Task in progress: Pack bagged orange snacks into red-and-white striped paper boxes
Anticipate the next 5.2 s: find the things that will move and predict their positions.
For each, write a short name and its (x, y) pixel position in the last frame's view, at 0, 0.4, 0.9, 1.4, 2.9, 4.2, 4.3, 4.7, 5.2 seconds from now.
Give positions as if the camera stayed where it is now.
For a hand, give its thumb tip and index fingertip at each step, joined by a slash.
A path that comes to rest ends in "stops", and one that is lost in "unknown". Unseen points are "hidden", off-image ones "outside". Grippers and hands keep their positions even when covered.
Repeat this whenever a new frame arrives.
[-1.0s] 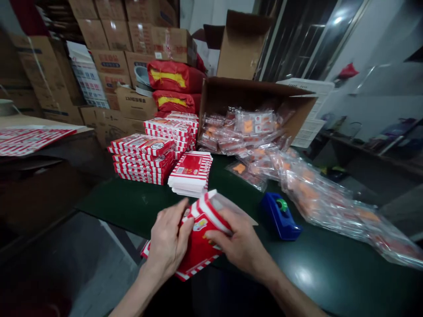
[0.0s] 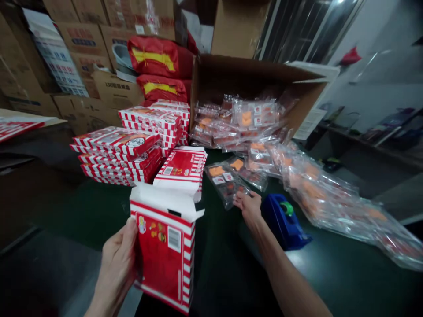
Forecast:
red-and-white striped paper box: (164, 251) (175, 265) (178, 272) (216, 230) (229, 259) (223, 247) (225, 246) (225, 242) (223, 238)
clear bag of orange snacks: (226, 182) (225, 201) (240, 206) (362, 87) hidden (227, 188) (229, 189) hidden hidden
left hand: (142, 219)/(148, 233) (148, 225)/(160, 229) (147, 230)/(165, 228) (187, 206)/(195, 213) (192, 205)/(194, 220) (201, 206)/(195, 207) (201, 205)/(195, 206) (203, 200)/(199, 204) (200, 209)/(205, 198)
right hand: (238, 191)/(245, 191) (223, 206)/(242, 191) (215, 185)/(220, 181) unknown

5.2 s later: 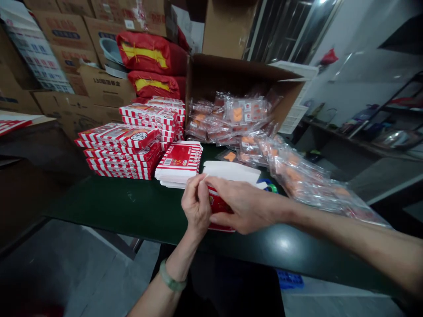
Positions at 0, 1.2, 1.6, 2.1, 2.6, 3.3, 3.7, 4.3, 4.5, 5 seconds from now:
red-and-white striped paper box: (221, 203) (231, 209) (230, 214) (233, 215) (235, 219) (237, 209) (238, 208) (242, 207) (241, 208) (241, 204)
left hand: (202, 183)/(206, 176) (208, 182)/(208, 180) (214, 190)/(207, 185) (219, 198)/(220, 191) (223, 196)/(226, 193) (243, 209)/(240, 196) (230, 196)/(232, 191) (235, 194)/(235, 192) (231, 195)/(235, 191) (231, 194)/(232, 191)
right hand: (213, 212)/(205, 187) (254, 198)/(251, 198) (254, 194)/(258, 189) (250, 198)/(252, 193) (262, 200)/(251, 198) (252, 205)/(258, 201) (287, 195)/(285, 191) (286, 195)/(284, 196) (296, 202)/(292, 202) (282, 211)/(282, 217)

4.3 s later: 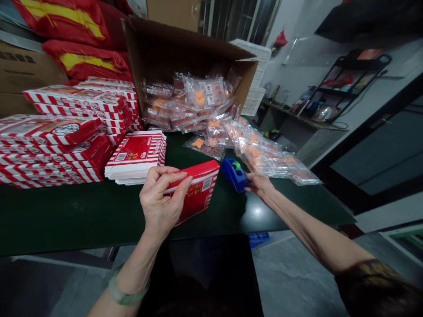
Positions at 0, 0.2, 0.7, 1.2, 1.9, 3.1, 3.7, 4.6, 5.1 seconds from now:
red-and-white striped paper box: (195, 190) (194, 191) (194, 187) (198, 186) (187, 197) (93, 217) outside (5, 132) (24, 123)
left hand: (188, 179)/(186, 176) (184, 180)/(186, 176) (184, 180)/(183, 176) (200, 193)/(202, 192) (164, 200)/(160, 201) outside outside (68, 142)/(81, 126) (121, 172)/(119, 151)
right hand: (246, 171)/(245, 173) (254, 176)/(252, 176) (243, 186)/(244, 190) (202, 182)/(214, 197) (210, 197)/(220, 195) (138, 230)/(118, 227) (70, 280)/(27, 295) (142, 180)/(142, 163) (147, 188)/(146, 169)

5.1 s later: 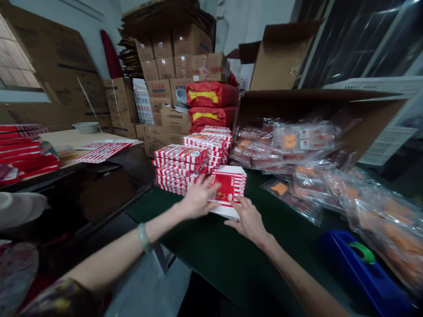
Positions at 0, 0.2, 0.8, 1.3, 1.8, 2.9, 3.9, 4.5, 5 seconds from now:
red-and-white striped paper box: (225, 188) (226, 190) (236, 191) (289, 258) (301, 248) (292, 258) (266, 241) (270, 250) (268, 255)
left hand: (216, 200)/(219, 182) (223, 221)/(226, 205) (225, 219)/(226, 197) (295, 291)/(288, 248) (311, 252)/(292, 226) (291, 274)/(272, 244) (234, 207)/(232, 192) (242, 216)/(246, 213) (248, 219)/(246, 209)
right hand: (228, 222)/(230, 202) (233, 191)/(232, 182) (234, 165)/(238, 165) (307, 257)/(316, 259) (332, 263)/(326, 251) (333, 270)/(347, 246) (299, 240)/(301, 227) (314, 261)/(314, 249) (316, 238)/(308, 236)

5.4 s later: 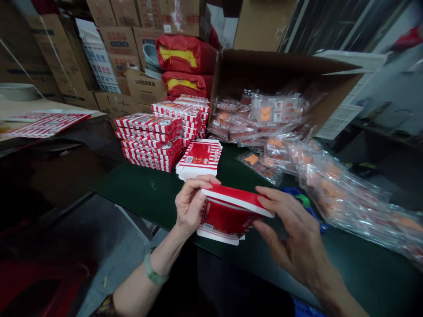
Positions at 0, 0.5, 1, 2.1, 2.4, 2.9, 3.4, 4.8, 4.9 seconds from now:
red-and-white striped paper box: (230, 211) (230, 213) (230, 229) (234, 217) (234, 216) (237, 212) (240, 216) (254, 217) (254, 217)
left hand: (204, 193)/(211, 189) (216, 183)/(217, 180) (219, 179)/(220, 188) (228, 199)/(221, 192) (227, 198)/(219, 189) (228, 194)/(220, 184) (236, 200)/(237, 188) (245, 206)/(250, 201) (245, 207)/(247, 203)
right hand: (257, 217)/(257, 203) (240, 196)/(244, 195) (243, 197)/(241, 210) (273, 203)/(267, 196) (266, 198)/(280, 174) (266, 200)/(269, 190) (268, 200)/(265, 202) (311, 224)/(308, 225) (306, 227)/(308, 236)

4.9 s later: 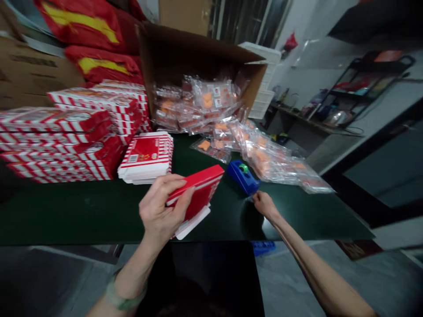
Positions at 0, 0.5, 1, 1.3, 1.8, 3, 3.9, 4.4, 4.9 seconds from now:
red-and-white striped paper box: (197, 195) (211, 192) (182, 198) (170, 197) (144, 206) (130, 196) (185, 191) (186, 196) (167, 210)
clear bag of orange snacks: (210, 149) (210, 149) (210, 149) (210, 149) (210, 145) (209, 163) (229, 127) (209, 130) (188, 134)
left hand: (189, 190)/(187, 185) (207, 202)/(206, 201) (159, 212)/(153, 215) (111, 221)/(105, 216) (125, 195)/(120, 199) (103, 194)/(104, 196) (158, 184)/(163, 184) (158, 186)/(163, 185) (139, 183)/(133, 173)
right hand: (247, 190)/(249, 196) (208, 180)/(217, 204) (200, 199)/(203, 216) (199, 188)/(200, 180) (195, 142)/(198, 137) (188, 129)/(193, 134) (247, 128)/(247, 120) unknown

